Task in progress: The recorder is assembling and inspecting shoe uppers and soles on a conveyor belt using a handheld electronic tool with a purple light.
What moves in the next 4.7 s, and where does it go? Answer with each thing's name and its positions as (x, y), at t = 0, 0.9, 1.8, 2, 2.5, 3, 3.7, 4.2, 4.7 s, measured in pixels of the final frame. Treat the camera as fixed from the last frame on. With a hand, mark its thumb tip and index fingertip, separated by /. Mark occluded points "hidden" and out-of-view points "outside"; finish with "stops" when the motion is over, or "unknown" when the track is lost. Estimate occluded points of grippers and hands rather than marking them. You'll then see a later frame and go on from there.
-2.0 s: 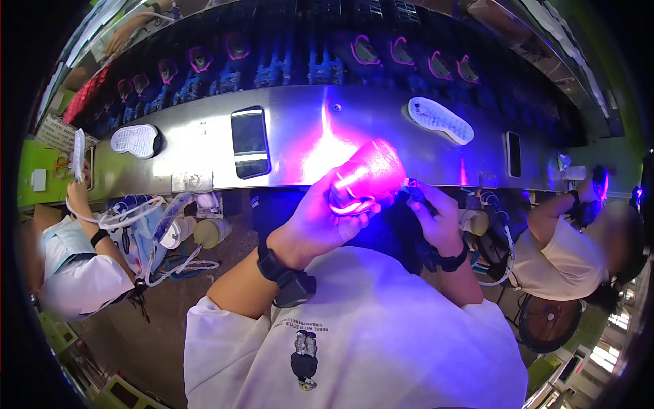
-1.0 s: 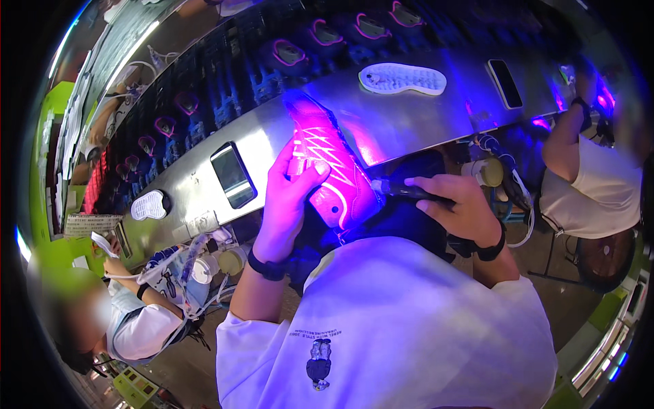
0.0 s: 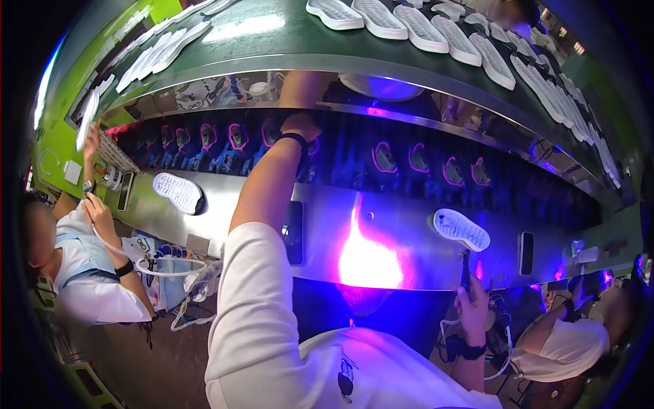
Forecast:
black handheld brush tool: (466, 274) (456, 274) (459, 276) (462, 277) (444, 269) (411, 267) (414, 282) (425, 307) (444, 313)
dark shoe upper with pink trim: hidden hidden hidden hidden (377, 234) (375, 282) (378, 283) (393, 288) (417, 283)
left hand: (318, 129)/(306, 124) (358, 126)/(344, 133) (410, 131)/(397, 111) (390, 131)/(381, 124) (391, 249)/(381, 218) (381, 314)/(381, 286) (372, 309)/(386, 289) (399, 310)/(406, 281) (431, 293)/(431, 267)
right hand: (456, 289)/(461, 272) (451, 284)/(459, 268) (453, 288)/(460, 274) (454, 290)/(461, 276) (440, 280)/(446, 263) (411, 280)/(412, 263) (415, 292)/(415, 273) (422, 319)/(423, 300) (438, 325)/(444, 306)

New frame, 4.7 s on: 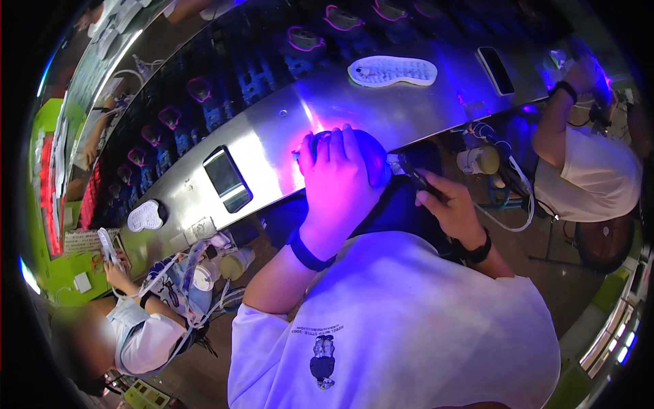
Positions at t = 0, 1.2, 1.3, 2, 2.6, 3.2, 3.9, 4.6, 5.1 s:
black handheld brush tool: (417, 179) (381, 124) (385, 124) (412, 172) (409, 173) (409, 135) (391, 138) (403, 127) (441, 116)
dark shoe upper with pink trim: (349, 160) (337, 159) (340, 159) (354, 165) (325, 165) (342, 162) (324, 156) (251, 89) hidden
left hand: (377, 163)/(352, 132) (357, 200)/(338, 138) (361, 201)/(346, 142) (354, 161)/(350, 147) (321, 161)/(319, 147) (308, 141)/(331, 142) (307, 158)/(351, 148) (253, 82)/(245, 91) (235, 50)/(225, 47)
right hand: (416, 197)/(412, 171) (388, 141)/(374, 114) (391, 142)/(378, 114) (417, 185)/(406, 165) (416, 191)/(402, 166) (422, 147)/(407, 120) (395, 151)/(381, 128) (406, 144)/(399, 121) (441, 135)/(440, 121)

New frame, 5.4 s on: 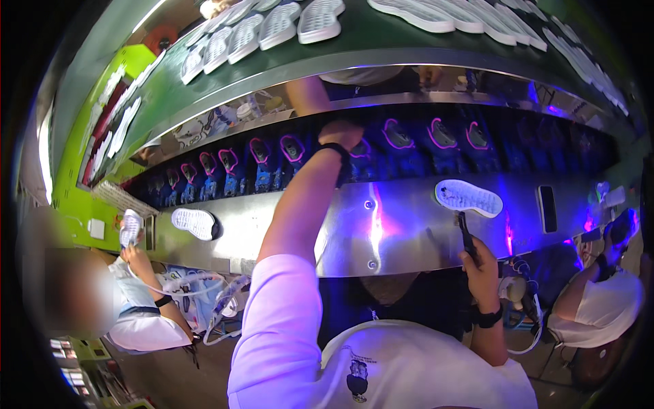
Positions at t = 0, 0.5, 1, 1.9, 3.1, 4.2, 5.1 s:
black handheld brush tool: (467, 239) (479, 243) (471, 248) (425, 275) (455, 296) (458, 244) (458, 280)
dark shoe upper with pink trim: hidden hidden (373, 193) (385, 273) (413, 271) (408, 244) (422, 275)
left hand: (359, 129)/(349, 131) (376, 106)/(369, 103) (380, 189)/(367, 175) (392, 301)/(391, 278) (430, 278)/(424, 250) (394, 270)/(397, 222) (424, 280)/(425, 257)
right hand: (464, 253)/(469, 238) (471, 260)/(478, 241) (466, 262)/(469, 243) (425, 286)/(422, 268) (451, 311)/(451, 291) (456, 256)/(453, 237) (456, 293)/(454, 274)

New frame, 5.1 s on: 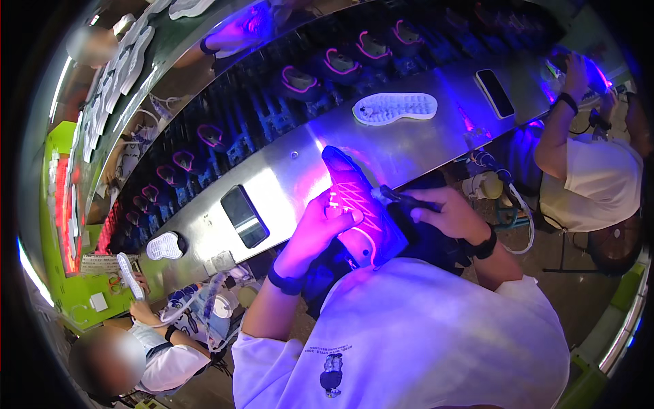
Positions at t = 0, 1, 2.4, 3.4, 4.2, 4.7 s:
black handheld brush tool: (409, 200) (411, 201) (370, 191) (412, 150) (430, 148) (399, 156)
dark shoe upper with pink trim: (360, 210) (340, 212) (314, 184) hidden hidden hidden
left hand: (360, 214)/(357, 190) (318, 198)/(336, 194) (306, 187)/(300, 154) (276, 80)/(265, 82) (310, 58)/(304, 63) (341, 179)/(313, 156)
right hand: (412, 216)/(402, 196) (420, 214)/(408, 192) (372, 200)/(366, 176) (412, 166)/(411, 148) (429, 163)/(431, 143) (402, 168)/(398, 146)

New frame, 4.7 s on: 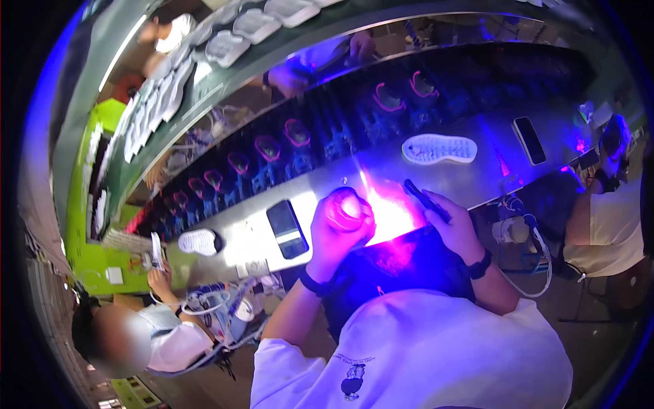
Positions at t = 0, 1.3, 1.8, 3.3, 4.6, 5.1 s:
black handheld brush tool: (426, 201) (419, 251) (438, 252) (421, 196) (446, 245) (445, 226)
dark shoe upper with pink trim: (347, 213) (367, 251) (381, 245) (384, 224) (380, 233) (386, 234)
left hand: (369, 218)/(345, 193) (387, 275)/(376, 247) (409, 256)/(387, 223) (390, 262)/(380, 209) (378, 232)/(378, 223) (369, 217)/(386, 220)
right hand: (428, 213)/(426, 191) (420, 261)/(412, 245) (439, 266)/(431, 245) (427, 208)/(419, 187) (449, 259)/(439, 239) (455, 238)/(445, 218)

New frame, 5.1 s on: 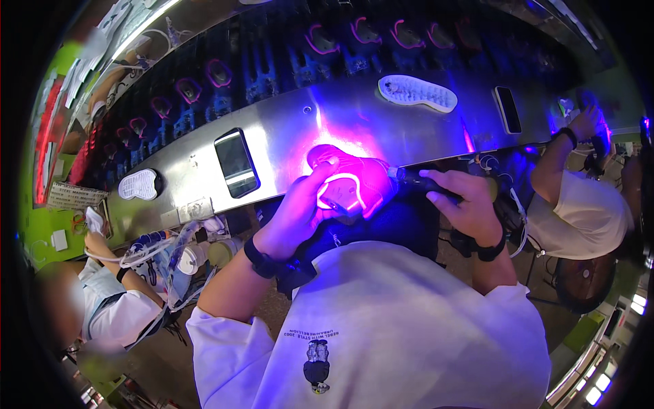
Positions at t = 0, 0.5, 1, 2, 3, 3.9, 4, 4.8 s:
black handheld brush tool: (422, 182) (422, 164) (397, 155) (445, 143) (443, 138) (400, 145) (393, 149) (390, 159)
left hand: (332, 160)/(351, 164) (333, 166)/(374, 178) (312, 165)/(350, 161) (311, 24)/(300, 25) (345, 13)/(326, 3) (362, 191)/(340, 152) (366, 200)/(346, 162) (358, 209)/(363, 183)
right hand: (431, 197)/(424, 173) (430, 174)/(420, 150) (399, 168)/(393, 146) (442, 161)/(444, 143) (441, 157)/(446, 136) (402, 159)/(398, 138) (397, 161)/(393, 141) (394, 170)/(387, 154)

